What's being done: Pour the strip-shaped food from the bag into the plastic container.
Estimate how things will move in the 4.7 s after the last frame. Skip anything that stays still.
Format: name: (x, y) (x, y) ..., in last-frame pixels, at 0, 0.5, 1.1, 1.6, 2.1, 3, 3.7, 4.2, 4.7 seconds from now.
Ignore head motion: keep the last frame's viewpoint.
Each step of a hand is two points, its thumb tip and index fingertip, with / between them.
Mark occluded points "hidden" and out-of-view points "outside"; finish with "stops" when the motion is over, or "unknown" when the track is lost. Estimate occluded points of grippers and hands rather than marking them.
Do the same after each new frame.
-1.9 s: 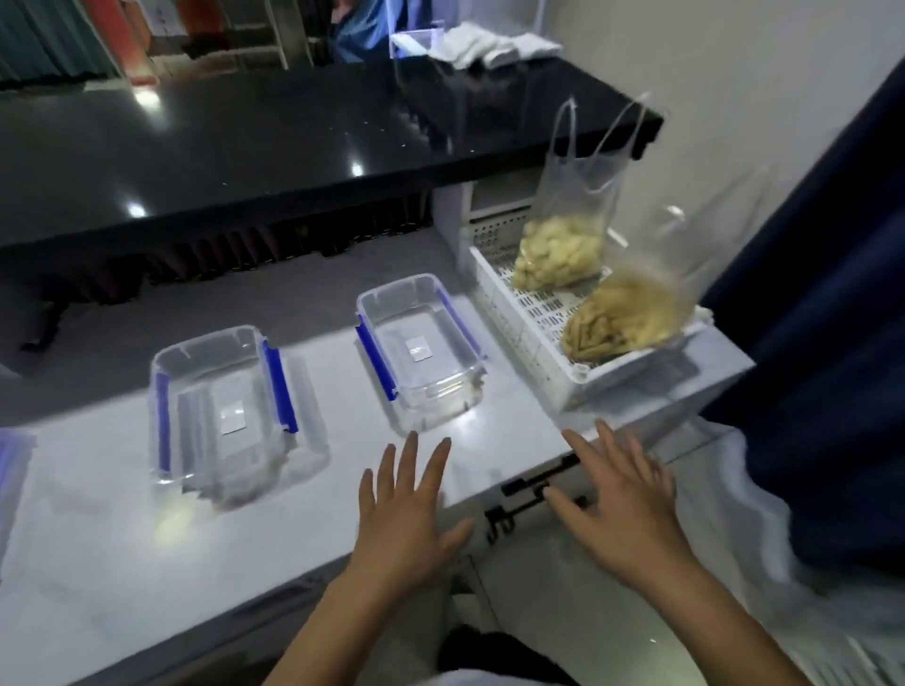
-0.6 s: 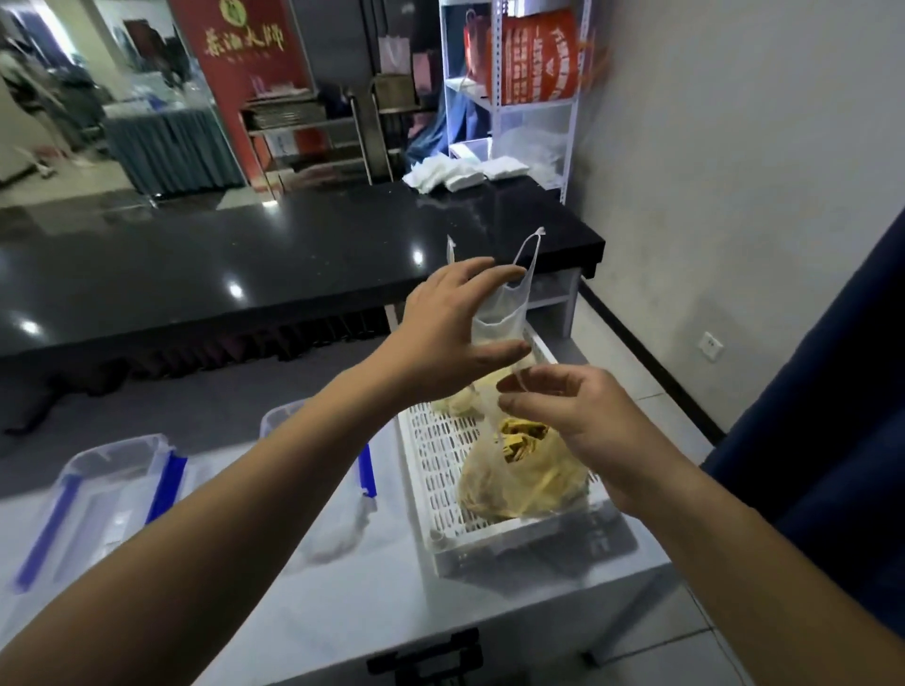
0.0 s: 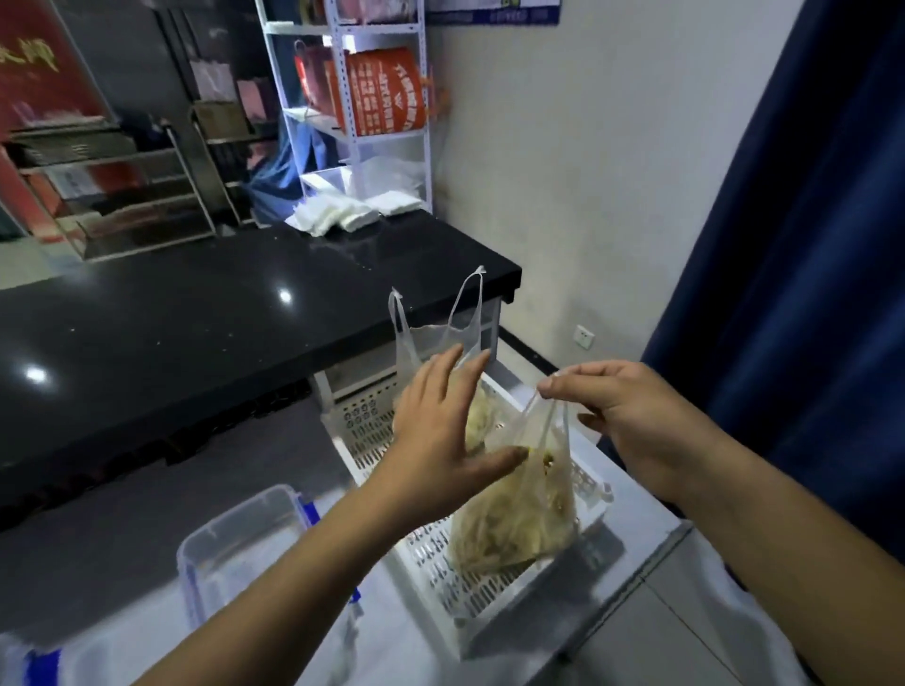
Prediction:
clear plastic bag for yellow food strips: (516, 502) (516, 496) (594, 430) (567, 455) (447, 500) (397, 487) (386, 511) (384, 503) (375, 510)
pile of yellow food strips: (513, 521) (512, 516) (594, 456) (584, 477) (465, 498) (415, 485) (399, 508) (395, 501) (386, 506)
left hand: (526, 448)/(493, 343) (587, 353)/(545, 274) (746, 161)/(653, 65) (469, 242)/(395, 190) (193, 482)/(135, 425) (196, 528)/(174, 495) (208, 536)/(190, 498) stops
right hand: (534, 387)/(532, 397) (580, 407)/(576, 397) (653, 453)/(596, 456) (698, 504)/(594, 467) (506, 504)/(489, 503) (396, 493)/(399, 490) (387, 492)/(392, 479) (387, 493)/(390, 478) (384, 494)/(374, 474)

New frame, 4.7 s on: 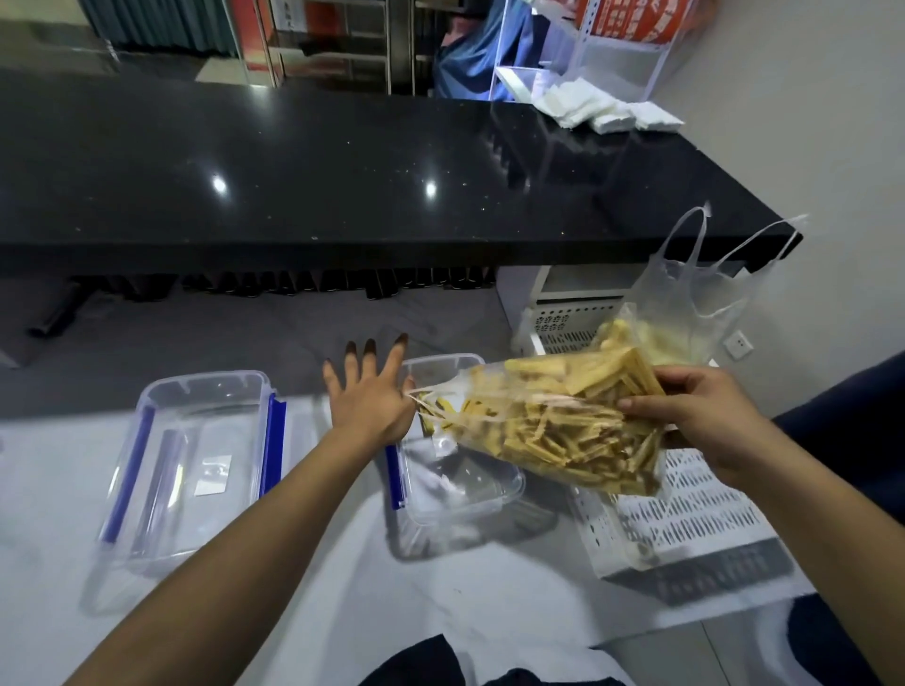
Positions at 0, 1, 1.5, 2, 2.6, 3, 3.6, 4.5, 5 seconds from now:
clear plastic bag for yellow food strips: (554, 416) (547, 402) (539, 404) (531, 396) (505, 390) (496, 392) (503, 396) (493, 377) (489, 379)
pile of yellow food strips: (563, 417) (551, 404) (541, 405) (531, 397) (492, 401) (468, 426) (470, 428) (466, 431) (456, 441)
left hand: (410, 372)/(400, 332) (409, 373)/(400, 334) (410, 374)/(399, 334) (411, 380)/(403, 337) (434, 430)/(423, 355) (498, 306)/(507, 288) (500, 310)/(519, 293) (436, 250)/(440, 247) (421, 256)/(430, 255)
right hand: (623, 406)/(617, 383) (617, 383)/(613, 348) (611, 382)/(605, 346) (585, 362)/(576, 333) (542, 348)/(531, 321) (528, 357)/(515, 331) (532, 372)/(521, 345) (568, 383)/(578, 394) (578, 386)/(569, 375)

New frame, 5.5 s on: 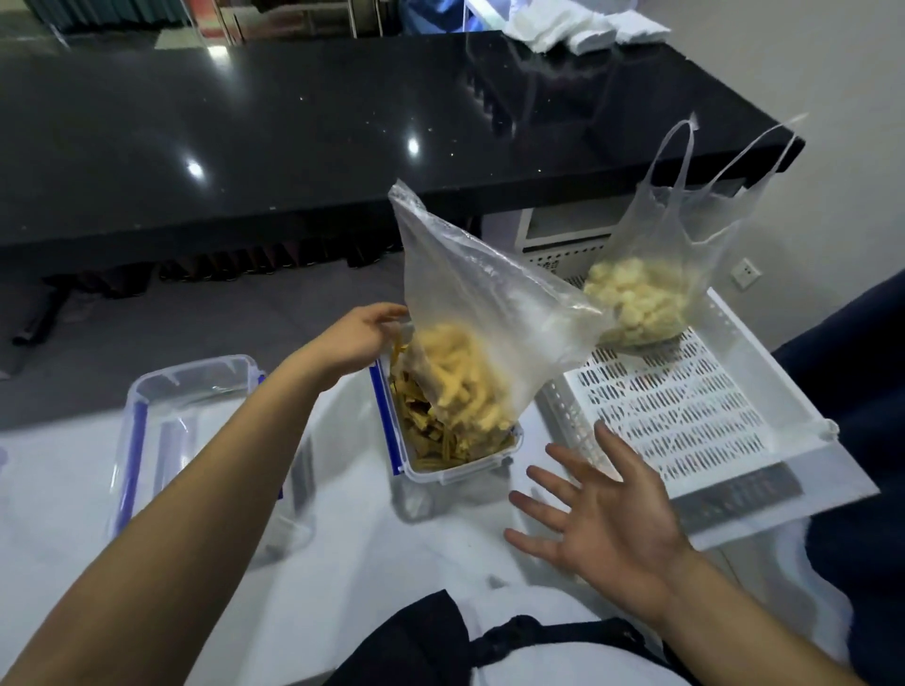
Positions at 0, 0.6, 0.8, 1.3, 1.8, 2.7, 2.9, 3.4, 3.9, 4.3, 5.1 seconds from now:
clear plastic bag for yellow food strips: (481, 325) (481, 325) (481, 325) (410, 352) (407, 340) (427, 331) (440, 355) (511, 372) (734, 456) (698, 416) (670, 412)
clear plastic container with blue latches: (447, 417) (444, 473) (433, 477) stops
pile of yellow food strips: (448, 399) (441, 445) (428, 455) (431, 464) stops
left hand: (399, 328)/(413, 318) (386, 477)/(354, 428) (412, 532)/(346, 459) (340, 389)/(340, 384) (377, 400)/(375, 391) (329, 388)/(342, 380) (345, 386)/(354, 377) (419, 408)/(388, 329) (692, 488)/(695, 407) (693, 444)/(686, 386) (547, 376)/(557, 350)
right hand: (589, 427)/(540, 442) (531, 429)/(530, 394) (509, 410)/(500, 377) (498, 353)/(489, 347) (501, 365)/(492, 358) (514, 348)/(511, 340) (521, 344)/(523, 334) (596, 344)/(606, 337) (832, 438)/(836, 435) (801, 395)/(812, 366) (645, 432)/(631, 392)

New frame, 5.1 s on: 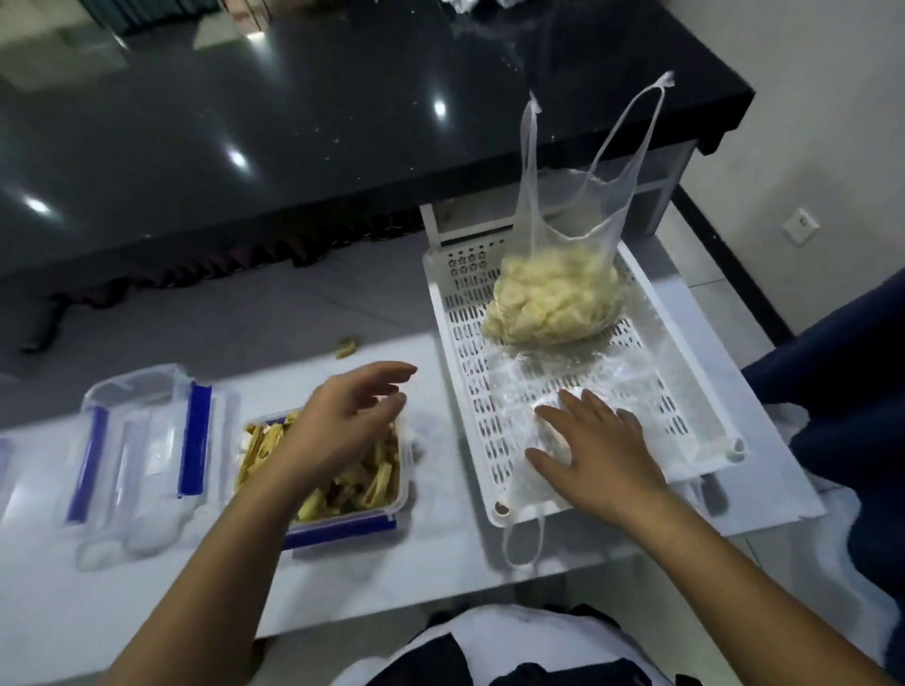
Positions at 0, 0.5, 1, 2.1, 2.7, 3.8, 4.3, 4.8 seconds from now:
clear plastic container with blue latches: (328, 478) (328, 478) (328, 478) (329, 472) (338, 490) (331, 531) (324, 529) (346, 500)
pile of yellow food strips: (332, 478) (332, 478) (332, 478) (327, 463) (339, 484) (329, 528) (323, 525) (343, 494)
single yellow food strip: (345, 348) (350, 331) (336, 411) hidden hidden hidden hidden hidden
left hand: (402, 393)/(419, 365) (344, 351)/(354, 336) (341, 425)/(342, 383) (306, 534)/(311, 522) (240, 535)/(258, 506) (251, 599)/(232, 531) (258, 560)/(217, 466) (287, 512)/(282, 444)
right hand: (527, 446)/(533, 399) (439, 486)/(435, 417) (441, 480)/(442, 418) (312, 390)/(309, 393) (355, 425)/(358, 462) (351, 382)/(353, 382) (326, 404)/(316, 395) (311, 536)/(340, 455)

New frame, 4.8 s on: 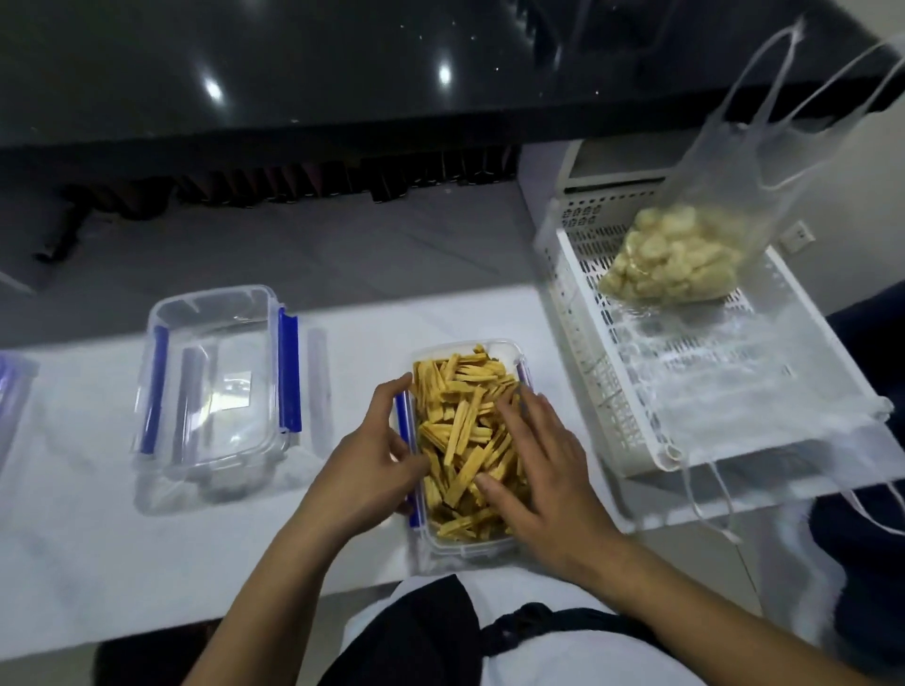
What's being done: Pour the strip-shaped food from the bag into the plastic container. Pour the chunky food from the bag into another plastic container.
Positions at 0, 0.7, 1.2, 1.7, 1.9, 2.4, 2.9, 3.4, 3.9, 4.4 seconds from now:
clear plastic container with blue latches: (468, 446) (452, 424) (450, 415) (438, 380) (439, 371) (440, 364) (456, 362) (453, 379) stops
pile of yellow food strips: (464, 438) (447, 409) (447, 386) (434, 354) (436, 346) (437, 340) (465, 357) (473, 361) stops
left hand: (430, 451)/(422, 378) (417, 406)/(390, 349) (443, 424)/(404, 363) (440, 393)/(394, 338) (443, 383)/(401, 328) (447, 370)/(405, 317) (460, 339)/(424, 291) (769, 144)/(770, 74) (816, 122)/(879, 47) (730, 107)/outside
right hand: (479, 473)/(499, 391) (451, 448)/(458, 373) (435, 459)/(435, 380) (427, 422)/(419, 344) (427, 411)/(421, 334) (424, 408)/(421, 331) (548, 407)/(525, 315) outside outside/(844, 75) outside/(810, 41)

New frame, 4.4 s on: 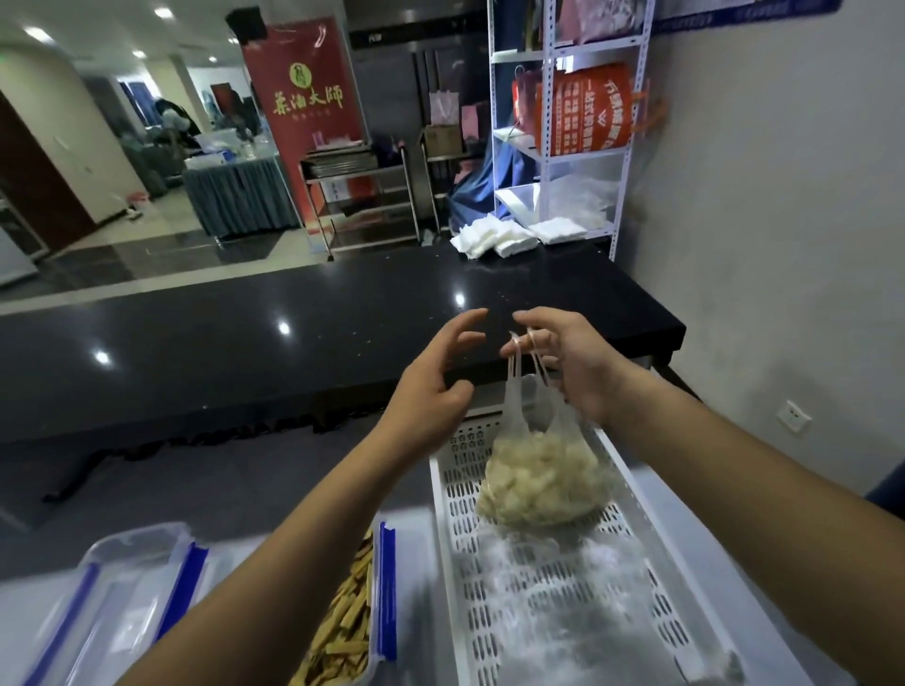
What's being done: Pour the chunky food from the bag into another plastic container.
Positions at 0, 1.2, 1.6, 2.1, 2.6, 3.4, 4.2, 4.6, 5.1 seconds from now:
clear plastic bag of pale food chunks: (542, 464) (404, 539) outside outside (197, 591) (293, 594) (273, 597) (270, 581) (247, 579)
left hand: (460, 390)/(486, 316) (317, 248)/(282, 180) outside outside outside (96, 546)/(108, 505) (102, 551)/(120, 508) (101, 557)/(120, 510) (104, 563)/(120, 512)
right hand: (511, 318)/(499, 348) (522, 570)/(507, 520) outside outside (32, 679)/(141, 597) (174, 618)/(211, 580) (137, 607)/(156, 568) (153, 578)/(167, 537) (141, 572)/(133, 534)

